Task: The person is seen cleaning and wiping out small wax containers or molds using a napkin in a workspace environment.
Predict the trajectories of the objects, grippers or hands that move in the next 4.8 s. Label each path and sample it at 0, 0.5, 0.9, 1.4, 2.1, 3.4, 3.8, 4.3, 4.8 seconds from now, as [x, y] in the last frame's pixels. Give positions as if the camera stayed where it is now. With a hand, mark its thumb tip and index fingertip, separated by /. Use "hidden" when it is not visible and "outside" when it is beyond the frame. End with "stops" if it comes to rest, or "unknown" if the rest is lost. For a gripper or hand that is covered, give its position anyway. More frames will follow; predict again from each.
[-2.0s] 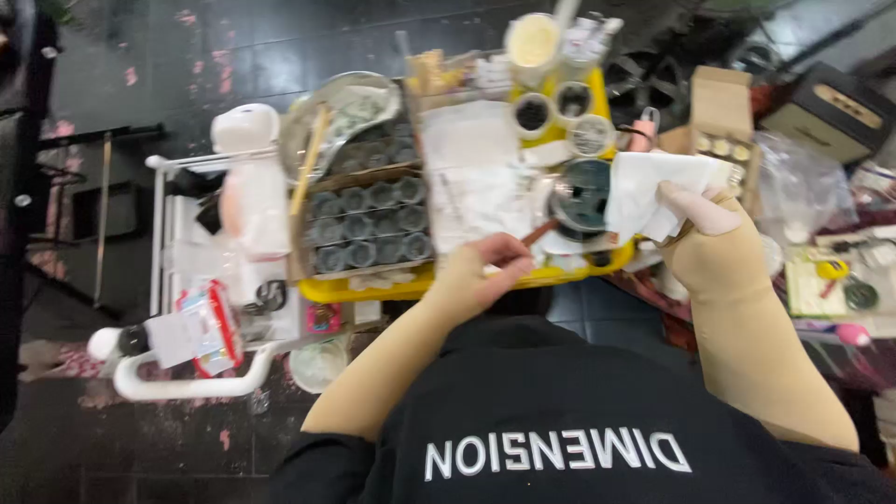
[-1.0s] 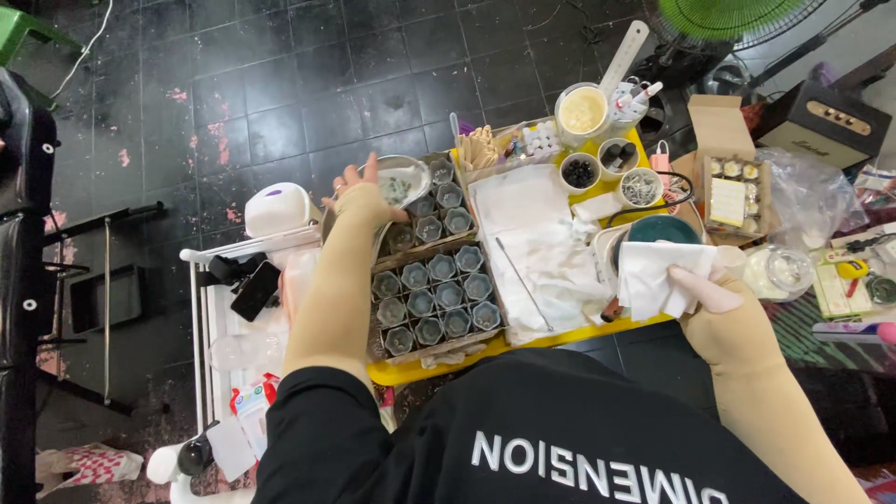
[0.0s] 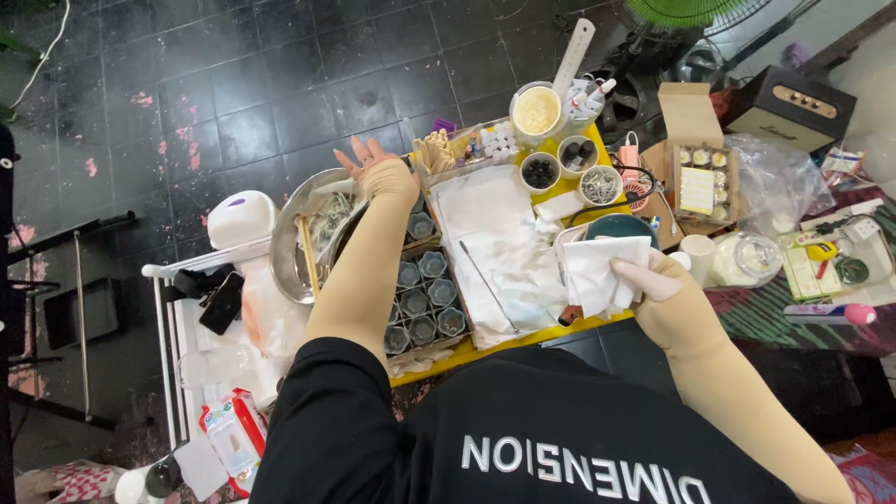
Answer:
white paper napkin: [602, 273] [612, 276] [619, 280] [576, 316] [694, 347] [679, 347] [675, 322] [675, 305] [686, 339]
small hexagonal glass jar: [458, 167] [426, 169] [399, 171] [486, 251] [618, 237] [641, 236] [624, 252] stops
left hand: [418, 179]/[392, 166] [418, 184]/[375, 156] [402, 183]/[377, 169] [469, 246]/[473, 229] [626, 243]/[623, 214] [659, 255]/[645, 217] [631, 233]/[620, 230] [641, 241]/[630, 247] [644, 244]/[629, 236]
right hand: [621, 262]/[600, 249] [631, 268]/[609, 253] [636, 270]/[613, 253] [580, 303]/[543, 261] [702, 330]/[672, 262] [687, 332]/[672, 265] [672, 325]/[654, 279] [670, 300]/[656, 258] [695, 324]/[652, 271]

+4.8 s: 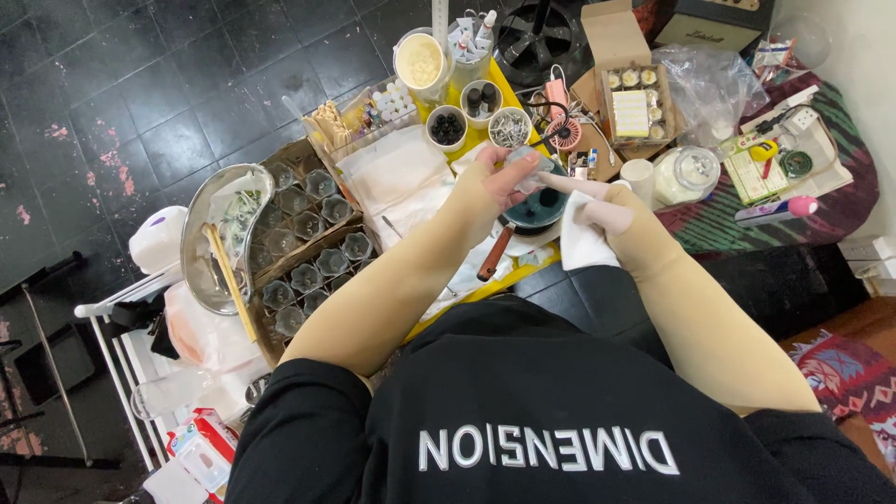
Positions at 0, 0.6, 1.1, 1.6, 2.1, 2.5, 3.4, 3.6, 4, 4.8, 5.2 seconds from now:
white paper napkin: [584, 238] [581, 240] [594, 247] [592, 253] [579, 261] [613, 257] [567, 216] [571, 197] [580, 166] [576, 164] [577, 179]
small hexagonal glass jar: [526, 168] [504, 161] [499, 165] [493, 167] [491, 174] [497, 183] [504, 213] [510, 210] [549, 188] [539, 194] [504, 193]
left hand: [529, 155]/[523, 153] [499, 143]/[500, 148] [494, 149]/[489, 156] [488, 148]/[486, 157] [482, 157]/[483, 162] [488, 164]/[491, 172] [481, 196]/[506, 186] [486, 198]/[509, 191] [535, 192]/[529, 179] [516, 194]/[540, 187] [513, 210]/[501, 177]
right hand: [587, 221]/[542, 180] [584, 246]/[569, 192] [592, 243]/[570, 203] [594, 251]/[575, 209] [580, 251]/[566, 217] [620, 250]/[593, 213] [584, 202]/[563, 190] [586, 184]/[568, 175] [598, 155]/[564, 124] [596, 154]/[573, 119] [597, 174]/[587, 136]

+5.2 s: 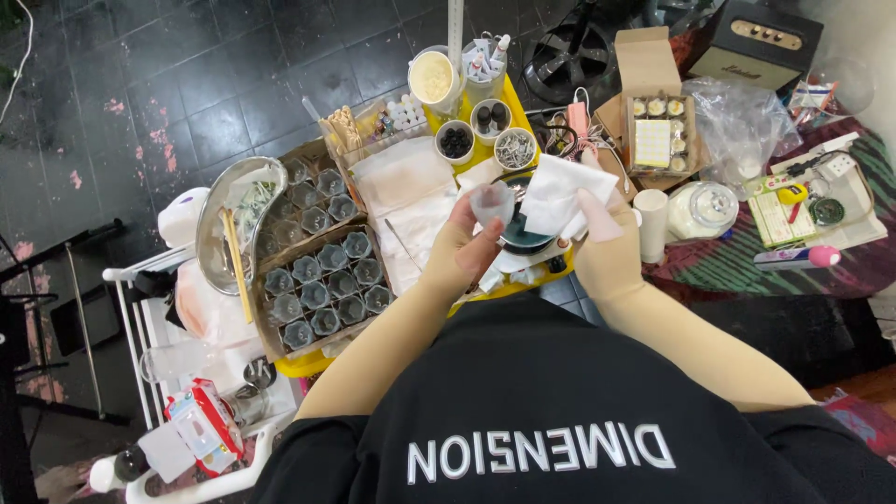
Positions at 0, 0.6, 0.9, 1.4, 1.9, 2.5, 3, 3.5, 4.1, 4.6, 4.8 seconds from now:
white paper napkin: [563, 197] [536, 241] [536, 234] [547, 240] [554, 231] [562, 230] [561, 238] [576, 218] [556, 250] [581, 221] [545, 227]
small hexagonal glass jar: [491, 204] [514, 217] [492, 198] [523, 232] [521, 236] [522, 233] [521, 229] [535, 237] [537, 265] [523, 246] [516, 232]
left hand: [498, 221]/[491, 188] [523, 244]/[505, 197] [504, 220]/[483, 178] [524, 264]/[527, 208] [529, 266]/[523, 213] [522, 259]/[524, 210] [491, 226]/[531, 219] [534, 266]/[533, 212] [540, 294]/[545, 241] [527, 278]/[521, 217] [531, 262]/[518, 206]
right hand: [581, 195]/[578, 156] [551, 224]/[522, 199] [566, 221]/[537, 206] [536, 247]/[518, 220] [568, 205]/[547, 224] [583, 212]/[551, 207] [569, 239]/[560, 189] [586, 206]/[548, 199] [561, 228]/[529, 243] [553, 244]/[552, 201] [550, 228]/[530, 191]

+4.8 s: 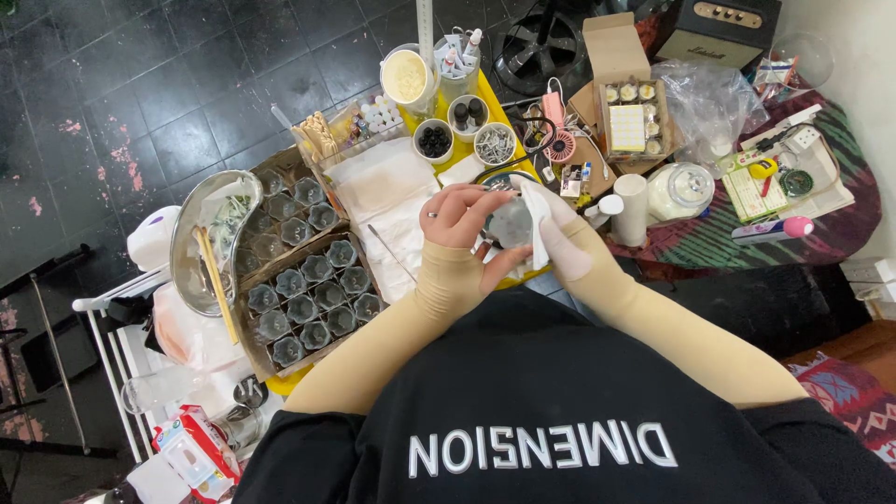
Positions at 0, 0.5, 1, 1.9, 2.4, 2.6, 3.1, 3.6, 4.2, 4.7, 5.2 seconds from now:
white paper napkin: [536, 218] [550, 225] [614, 220] [585, 233] [585, 236] [581, 237] [606, 227] [604, 218] [531, 200] stops
small hexagonal glass jar: [510, 224] [441, 201] [327, 162] [276, 158] [286, 162] stops
small hexagonal glass jar: [308, 190] [308, 190] [308, 190] hidden hidden hidden hidden [333, 188] [439, 209] [496, 210] [492, 216]
left hand: [526, 254]/[509, 199] [466, 229]/[442, 191] [386, 187]/[353, 173] [307, 176]/[275, 155] [323, 181]/[293, 175] [334, 196]/[294, 184] [340, 195]/[296, 188] [331, 200]/[328, 193] [428, 227]/[440, 181] [506, 236]/[494, 191] [495, 244]/[494, 200]
right hand: [542, 219]/[518, 183] [547, 218]/[519, 199] [607, 235]/[591, 215] [580, 237]/[570, 212] [580, 236]/[569, 222] [577, 235]/[565, 222] [605, 222]/[594, 206] [606, 229]/[595, 214] [535, 202]/[525, 173] [543, 195]/[519, 183] [543, 207]/[526, 198]

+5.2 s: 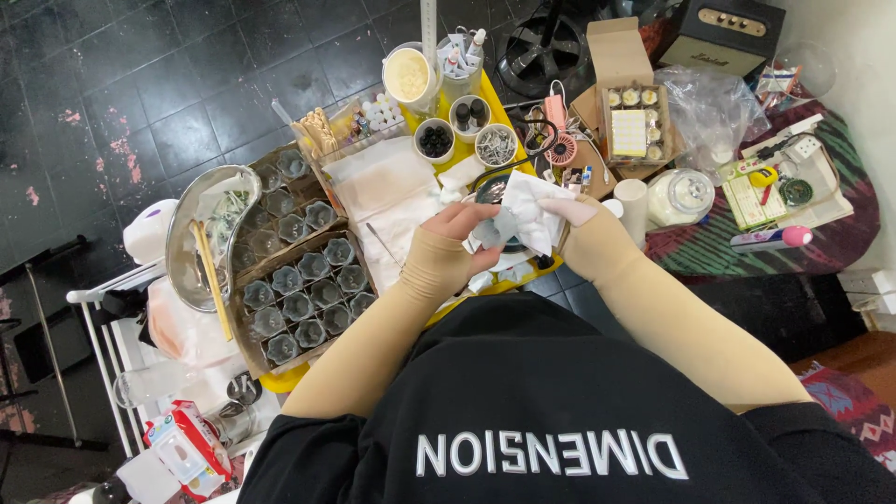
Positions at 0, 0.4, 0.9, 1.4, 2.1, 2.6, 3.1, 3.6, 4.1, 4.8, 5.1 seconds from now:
white paper napkin: [532, 210] [536, 206] [526, 200] [537, 195] [525, 207] [515, 213] [541, 186] [540, 186] [506, 218] [525, 217] [516, 218]
small hexagonal glass jar: [493, 227] [489, 225] [490, 217] [485, 214] [479, 211] [479, 211] [482, 209] [483, 209] [483, 228] [507, 229] [496, 227]
left hand: [495, 254]/[496, 211] [497, 246]/[491, 205] [497, 236]/[482, 201] [480, 220]/[476, 202] [462, 202]/[473, 201] [463, 201]/[478, 204] [461, 196]/[478, 199] [473, 216]/[478, 193] [483, 210]/[495, 209] [524, 256]/[495, 189] [504, 228]/[465, 178]
right hand: [544, 218]/[528, 208] [549, 201]/[528, 192] [533, 211]/[512, 187] [544, 208]/[535, 167] [542, 220]/[507, 192] [533, 227]/[498, 202] [560, 184]/[545, 157] [554, 194]/[547, 153] [524, 249]/[504, 221] [540, 222]/[505, 200] [524, 252]/[506, 199]

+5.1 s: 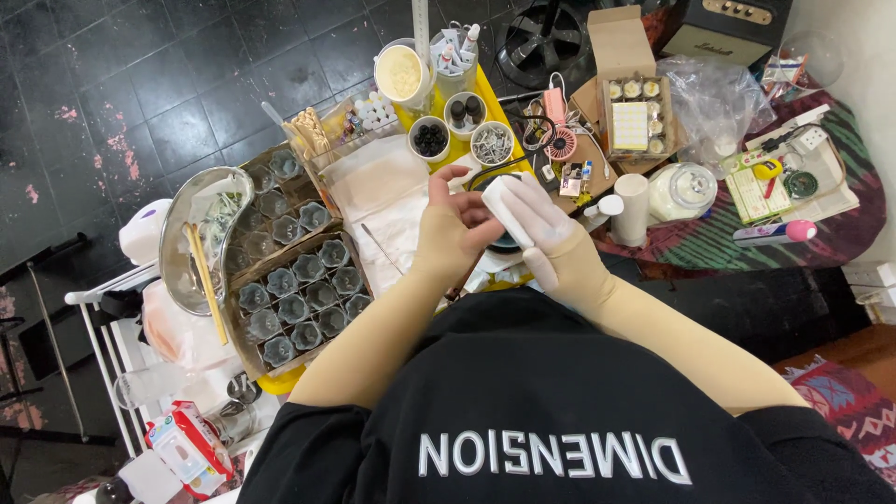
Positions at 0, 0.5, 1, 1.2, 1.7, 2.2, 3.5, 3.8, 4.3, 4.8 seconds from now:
white paper napkin: [512, 211] [528, 215] [538, 243] [534, 226] [513, 218] [516, 230] [530, 197] [537, 208] [530, 208] [504, 228]
small hexagonal glass jar: [493, 221] [511, 227] [515, 238] [503, 228] [485, 217] [485, 224] [511, 222] [512, 223] [488, 224] [483, 242]
left hand: [501, 223]/[461, 172] [523, 253]/[494, 184] [520, 264]/[533, 218] [508, 248]/[515, 209] [507, 237]/[483, 190] [480, 218]/[482, 198] [520, 252]/[492, 179] [520, 250]/[483, 179] [488, 246]/[470, 192] [493, 265]/[482, 225]
right hand: [520, 246]/[501, 192] [536, 206]/[507, 199] [534, 189]/[521, 212] [549, 186]/[540, 220] [524, 233]/[490, 212] [537, 239]/[502, 216] [541, 213]/[518, 190] [546, 222]/[514, 196] [554, 221]/[536, 207] [522, 230]/[497, 226]

